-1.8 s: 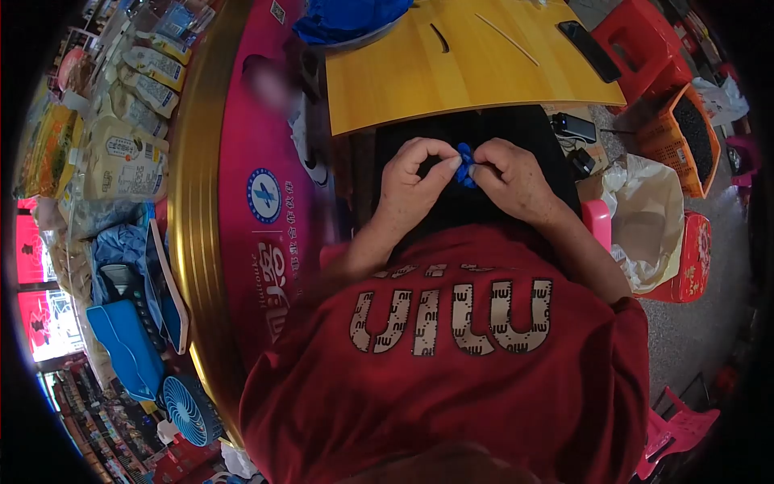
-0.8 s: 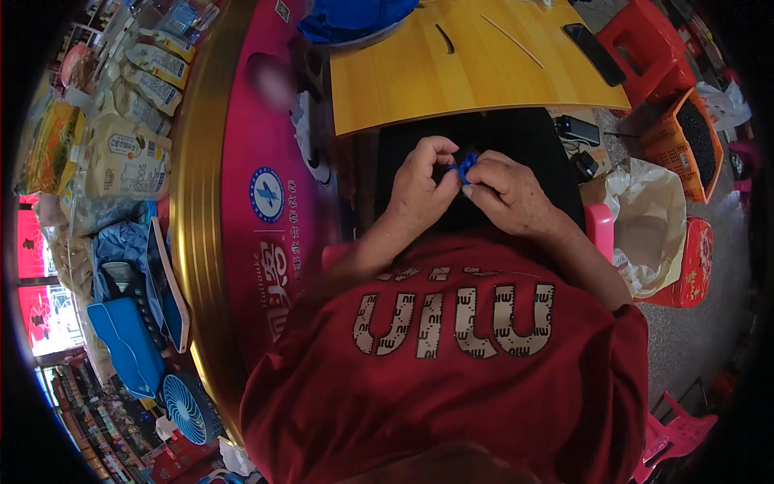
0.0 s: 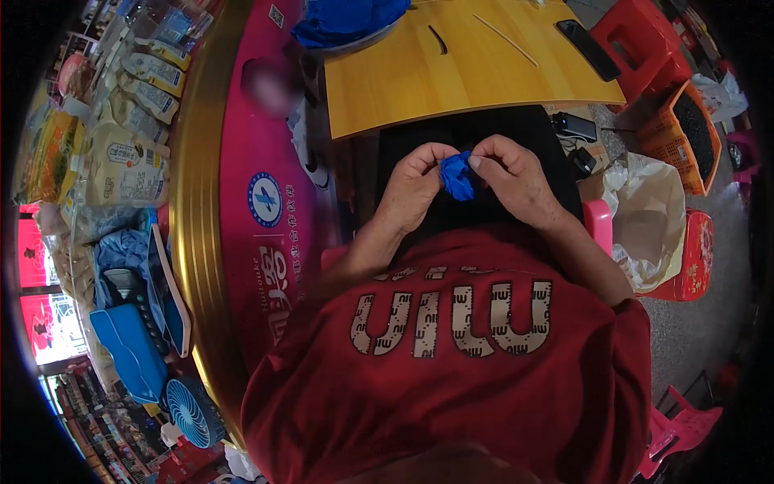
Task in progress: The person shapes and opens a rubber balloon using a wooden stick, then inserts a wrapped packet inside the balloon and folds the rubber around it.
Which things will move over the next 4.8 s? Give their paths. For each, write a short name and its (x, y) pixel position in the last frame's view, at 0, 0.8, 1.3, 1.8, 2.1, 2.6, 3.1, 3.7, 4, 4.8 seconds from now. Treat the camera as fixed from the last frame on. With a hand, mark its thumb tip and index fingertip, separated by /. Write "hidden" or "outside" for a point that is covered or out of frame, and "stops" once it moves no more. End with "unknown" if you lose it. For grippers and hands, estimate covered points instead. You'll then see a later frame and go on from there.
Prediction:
blue rubber balloon: (456, 175) (460, 178) (455, 176) (456, 184) (456, 174) (447, 166) (451, 167) (473, 180) (456, 155) (456, 144)
left hand: (451, 164)/(458, 157) (451, 177)/(455, 158) (452, 164)/(455, 161) (455, 170)/(460, 167) (456, 163)/(459, 155) (442, 167)/(455, 144) (446, 169)/(451, 158) (463, 174)/(478, 178) (444, 154)/(458, 156) (434, 145)/(442, 136)
right hand: (475, 162)/(478, 163) (476, 177)/(477, 174) (478, 163)/(477, 165) (477, 166)/(478, 172) (477, 161)/(477, 164) (457, 191)/(464, 180) (464, 187)/(472, 181) (485, 165)/(480, 159) (479, 169)/(478, 162) (497, 154)/(492, 157)

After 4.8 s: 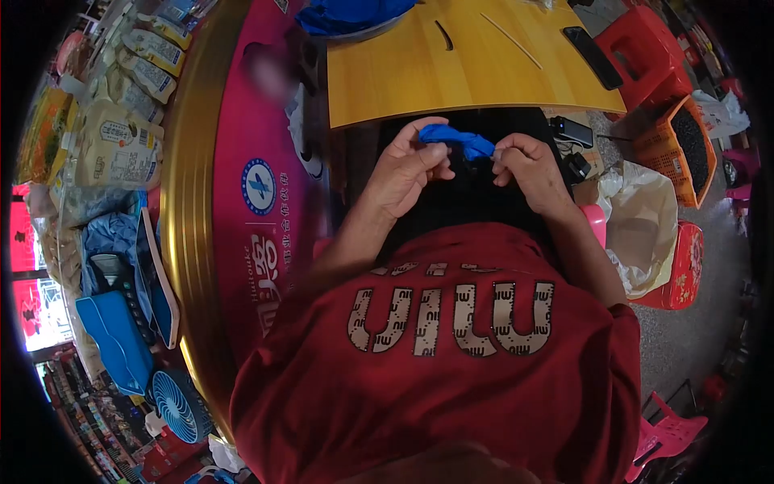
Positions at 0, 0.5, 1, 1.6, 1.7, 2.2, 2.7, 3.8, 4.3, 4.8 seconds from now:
blue rubber balloon: (460, 140) (453, 150) (458, 175) (465, 161) (463, 164) (465, 186) (460, 168) (460, 158) (461, 154) (463, 138)
left hand: (438, 140)/(447, 131) (426, 133)/(437, 143) (444, 142)/(450, 158) (453, 162)/(457, 147) (455, 162)/(459, 150) (458, 164)/(473, 164) (445, 149)/(460, 153) (443, 148)/(443, 144) (460, 164)/(462, 153) (459, 161)/(451, 152)
right hand: (499, 152)/(494, 155) (490, 164)/(487, 167) (471, 170)/(472, 169) (480, 164)/(479, 173) (477, 168)/(477, 175) (485, 164)/(481, 159) (485, 152)/(482, 163) (476, 161)/(475, 153) (488, 147)/(481, 153) (476, 163)/(478, 168)

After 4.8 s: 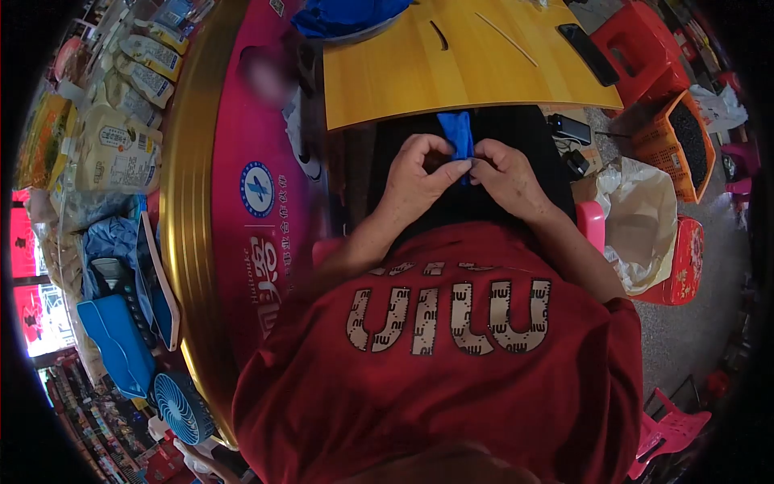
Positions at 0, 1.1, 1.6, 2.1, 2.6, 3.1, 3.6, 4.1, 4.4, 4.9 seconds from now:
blue rubber balloon: (458, 137) (467, 135) (474, 146) (455, 145) (449, 140) (437, 145) (404, 125) (390, 121) (381, 117) (398, 124)
thin wooden stick: (507, 39) (507, 39) (507, 39) (507, 39) (507, 39) (496, 33) (495, 27) (447, 114) (446, 162) (451, 148)
left hand: (455, 160)/(447, 151) (445, 150)/(449, 146) (448, 153)/(454, 148) (448, 154)/(446, 150) (441, 147)/(438, 152) (433, 152)/(432, 145) (392, 121)/(403, 122) (358, 118)/(386, 117) (347, 119)/(372, 115) (385, 120)/(397, 117)
right hand: (473, 162)/(474, 166) (479, 159)/(472, 162) (477, 165)/(471, 167) (473, 166)/(475, 160) (482, 154)/(479, 157) (513, 63)/(514, 59) (505, 40)/(513, 38) (466, 131)/(455, 133) (469, 184)/(459, 181) (472, 174)/(461, 173)

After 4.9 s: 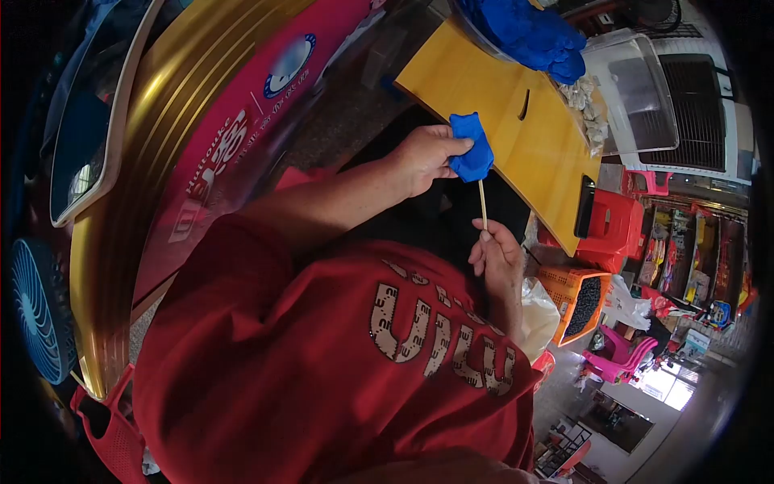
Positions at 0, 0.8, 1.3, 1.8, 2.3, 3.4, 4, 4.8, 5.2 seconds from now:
blue rubber balloon: (472, 149) (465, 137) (475, 187) (491, 196) (487, 170) (488, 193) (488, 183) stops
thin wooden stick: (483, 200) (484, 193) (502, 182) (532, 190) (519, 219) (506, 218) (505, 210) stops
left hand: (470, 138)/(474, 142) (471, 129)/(463, 138) (480, 189)/(465, 192) (487, 172)/(481, 185) (484, 154)/(491, 161) (496, 171)/(503, 179) (493, 154)/(500, 163) (496, 157)/(501, 179) (497, 156)/(505, 163)
right hand: (486, 234)/(476, 223) (486, 238)/(478, 230) (475, 212)/(477, 203) (495, 213)/(493, 215) (507, 251)/(493, 236) (495, 239)/(488, 229) (488, 235)/(480, 224) (483, 229)/(481, 219) (483, 228)/(478, 219)

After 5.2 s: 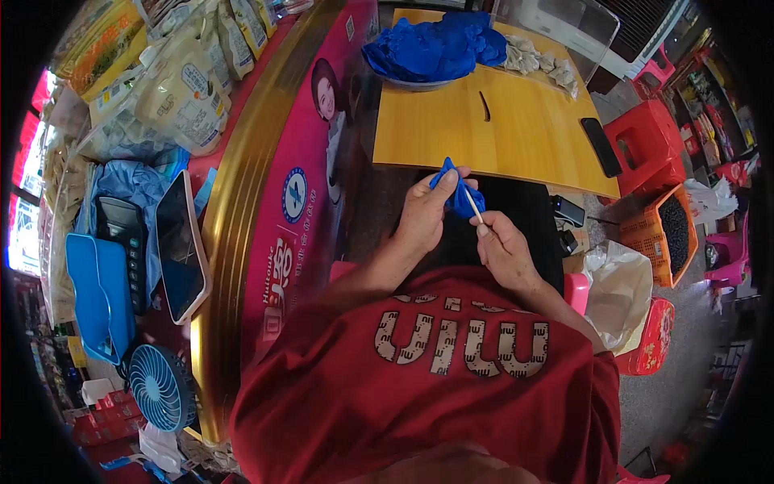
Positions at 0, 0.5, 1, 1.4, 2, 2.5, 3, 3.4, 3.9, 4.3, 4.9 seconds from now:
blue rubber balloon: (461, 191) (462, 187) (455, 198) (463, 205) (464, 202) (458, 193) (459, 199) (469, 198) (454, 211) (457, 212) (456, 201)
thin wooden stick: (472, 202) (479, 201) (476, 213) (480, 221) (479, 219) (481, 205) (483, 206) (491, 225) (482, 221) (480, 222) (484, 208)
left hand: (447, 171)/(463, 170) (442, 168)/(455, 163) (458, 179)/(468, 175) (463, 187)/(479, 190) (464, 189)/(481, 197) (449, 172)/(472, 172) (446, 170)/(463, 171) (464, 187)/(474, 194) (443, 170)/(452, 174) (452, 176)/(461, 186) (444, 169)/(458, 171)
right hand: (479, 229)/(472, 226) (488, 225)/(480, 222) (489, 236)/(479, 232) (486, 236)/(479, 234) (481, 234)/(476, 234) (493, 231)/(483, 227) (493, 231)/(483, 229) (491, 227)/(484, 227) (484, 234)/(481, 225) (484, 240)/(475, 234) (496, 234)/(484, 232)

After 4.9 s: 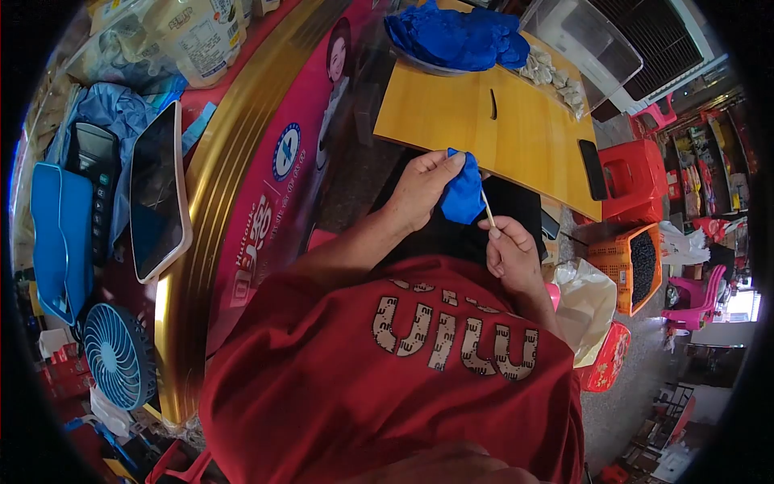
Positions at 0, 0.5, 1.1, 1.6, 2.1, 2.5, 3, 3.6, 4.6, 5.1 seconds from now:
blue rubber balloon: (463, 190) (467, 189) (464, 193) (466, 201) (459, 194) (470, 198) (478, 181) (479, 188) (471, 194) (471, 189)
thin wooden stick: (486, 203) (490, 210) (486, 207) (481, 221) (482, 226) (486, 221) (491, 210) (497, 213) (485, 214) (493, 209)
left hand: (458, 156)/(471, 162) (460, 160)/(474, 161) (464, 159)/(478, 169) (472, 175)/(483, 190) (468, 176)/(476, 183) (476, 180)/(483, 168) (473, 170)/(482, 181) (481, 188)/(482, 198) (474, 175)/(482, 183) (471, 173)/(483, 181)
right hand: (494, 231)/(482, 227) (496, 234)/(485, 229) (494, 232)/(482, 230) (484, 231)/(475, 229) (498, 245)/(482, 252) (499, 237)/(484, 244) (502, 232)/(486, 235) (504, 229)/(489, 230) (495, 231)/(480, 232) (501, 231)/(487, 230)

